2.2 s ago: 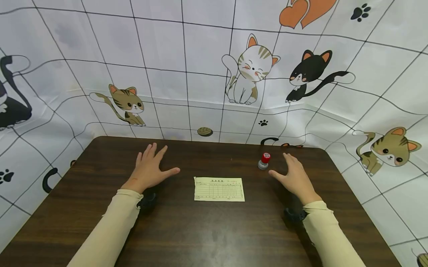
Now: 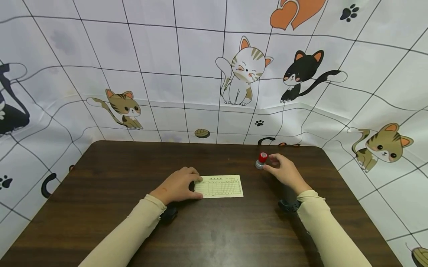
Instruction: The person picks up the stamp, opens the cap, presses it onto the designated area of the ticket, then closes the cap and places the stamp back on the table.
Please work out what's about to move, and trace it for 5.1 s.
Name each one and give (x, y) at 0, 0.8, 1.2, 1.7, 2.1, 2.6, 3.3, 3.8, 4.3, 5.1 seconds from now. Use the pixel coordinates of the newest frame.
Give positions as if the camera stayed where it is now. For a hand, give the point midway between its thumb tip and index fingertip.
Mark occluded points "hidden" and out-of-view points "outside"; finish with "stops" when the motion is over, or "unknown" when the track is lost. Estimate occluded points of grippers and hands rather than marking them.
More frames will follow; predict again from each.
red and grey stamp: (262, 159) (262, 159) (262, 159) (263, 159) (262, 158) (254, 157) (243, 156) (235, 158) (230, 162) (224, 166)
round grey stamp cap: (259, 165) (259, 165) (259, 165) (260, 166) (259, 163) (250, 160) (236, 158) (227, 161) (220, 164) (214, 167)
left hand: (201, 187) (203, 184) (203, 182) (203, 182) (203, 180) (204, 169) (210, 166) (214, 166) (217, 167) (216, 169)
right hand: (263, 161) (260, 157) (260, 156) (260, 156) (259, 155) (252, 155) (244, 155) (235, 158) (231, 161) (227, 165)

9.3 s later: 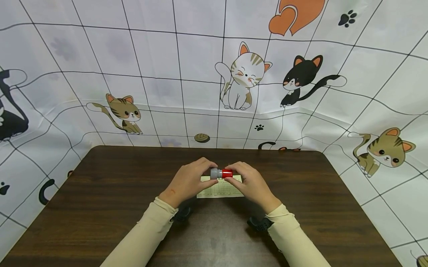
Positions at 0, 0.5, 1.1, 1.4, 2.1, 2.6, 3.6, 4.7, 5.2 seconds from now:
red and grey stamp: (225, 174) (225, 173) (224, 173) (225, 173) (224, 174) (225, 173) (227, 171) (234, 166) (239, 166)
round grey stamp cap: (213, 174) (213, 173) (213, 173) (213, 173) (213, 174) (213, 173) (211, 171) (196, 161) (183, 161)
left hand: (214, 175) (214, 175) (214, 175) (214, 175) (214, 175) (214, 175) (212, 173) (198, 161) (184, 160)
right hand: (223, 175) (223, 175) (223, 176) (223, 176) (223, 175) (223, 175) (226, 172) (234, 168) (238, 167)

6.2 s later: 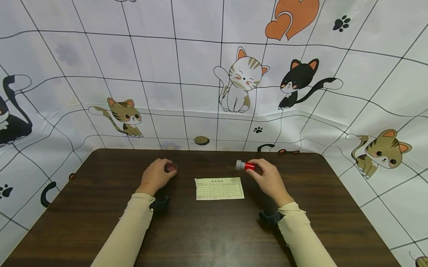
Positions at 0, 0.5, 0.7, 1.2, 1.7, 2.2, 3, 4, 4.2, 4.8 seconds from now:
left hand: (172, 168) (173, 170) (172, 170) (187, 175) (198, 187) (199, 186) stops
right hand: (244, 167) (245, 168) (245, 167) (245, 167) (244, 167) (244, 167) (247, 165) (242, 157) stops

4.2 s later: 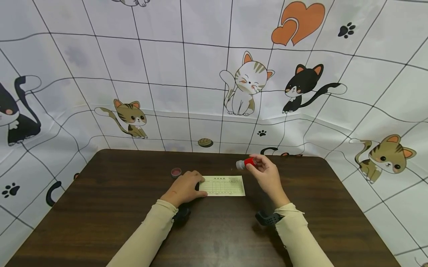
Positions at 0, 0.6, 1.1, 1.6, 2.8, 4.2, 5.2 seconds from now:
red and grey stamp: (246, 163) (244, 165) (243, 167) (242, 168) (234, 178) (235, 181) (234, 181)
right hand: (245, 160) (243, 160) (241, 163) (241, 166) (230, 175) stops

